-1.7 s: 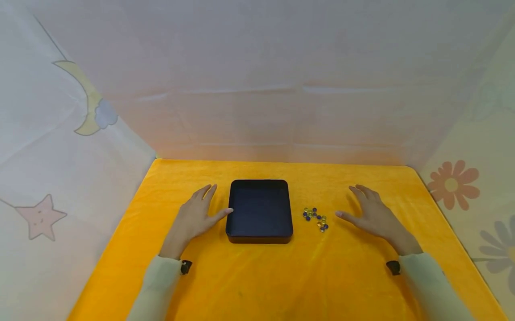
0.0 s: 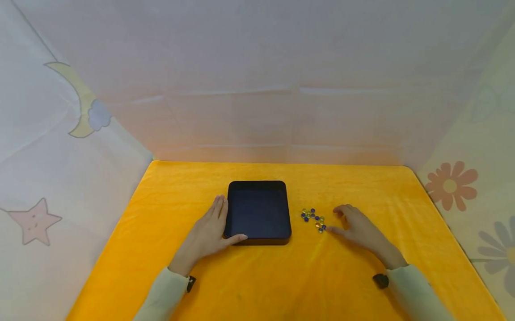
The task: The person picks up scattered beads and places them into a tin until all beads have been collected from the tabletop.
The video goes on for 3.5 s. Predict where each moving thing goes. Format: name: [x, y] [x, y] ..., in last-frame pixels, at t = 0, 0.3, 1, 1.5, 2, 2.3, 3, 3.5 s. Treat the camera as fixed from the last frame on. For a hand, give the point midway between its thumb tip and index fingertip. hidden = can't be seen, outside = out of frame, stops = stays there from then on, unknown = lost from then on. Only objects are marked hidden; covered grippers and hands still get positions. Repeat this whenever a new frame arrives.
right hand: [335, 221] [332, 227] [330, 230] stops

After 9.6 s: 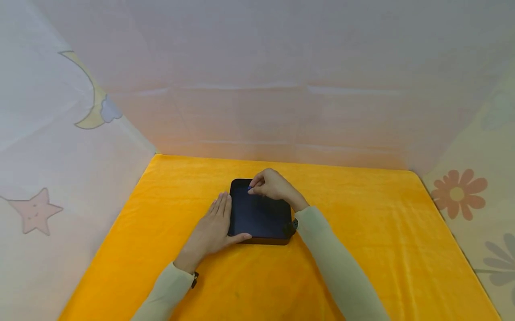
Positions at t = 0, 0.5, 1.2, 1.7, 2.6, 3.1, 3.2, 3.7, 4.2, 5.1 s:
right hand: [254, 191] [251, 190] [260, 186] [276, 194] [312, 214] [321, 225] [323, 228] [324, 231] stops

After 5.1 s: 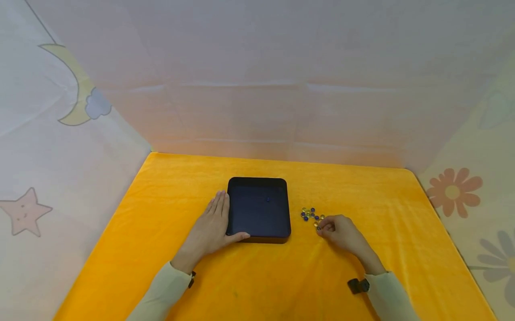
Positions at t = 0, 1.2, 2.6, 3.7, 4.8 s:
dark blue glass bead: [319, 227] [317, 222] [298, 209] [280, 202] [267, 193]
right hand: [323, 233] [322, 226] [303, 211] [285, 205] [271, 196]

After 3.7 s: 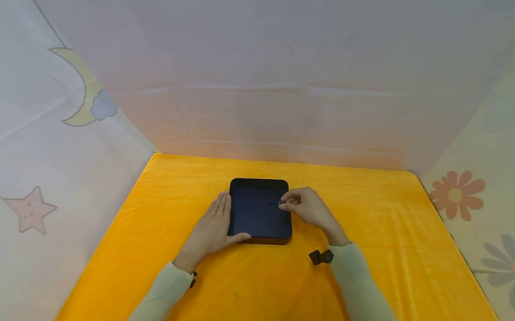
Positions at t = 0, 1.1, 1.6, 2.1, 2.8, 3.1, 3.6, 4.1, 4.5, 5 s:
dark blue glass bead: [281, 202] [268, 193] [260, 188] [253, 186] [271, 202] stops
right hand: [286, 206] [272, 197] [264, 192] [257, 190] [258, 188] [261, 188] [267, 190] [281, 196] [293, 198] [313, 206]

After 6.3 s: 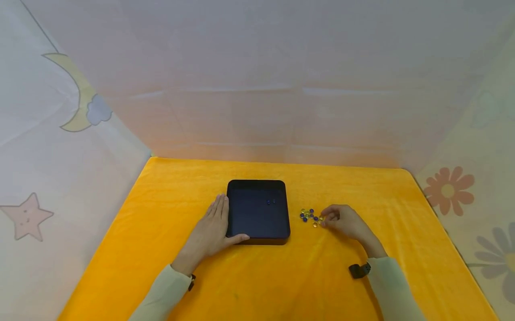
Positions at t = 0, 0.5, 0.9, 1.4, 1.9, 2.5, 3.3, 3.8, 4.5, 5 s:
yellow glass bead: [321, 218] [321, 218] [321, 218] [317, 220] [317, 222] [319, 223] [319, 220] [316, 218] [308, 212] [301, 210]
right hand: [329, 220] [325, 224] [323, 225] [320, 226] [322, 226] [324, 228] [324, 224] [321, 220] [312, 214] [305, 211]

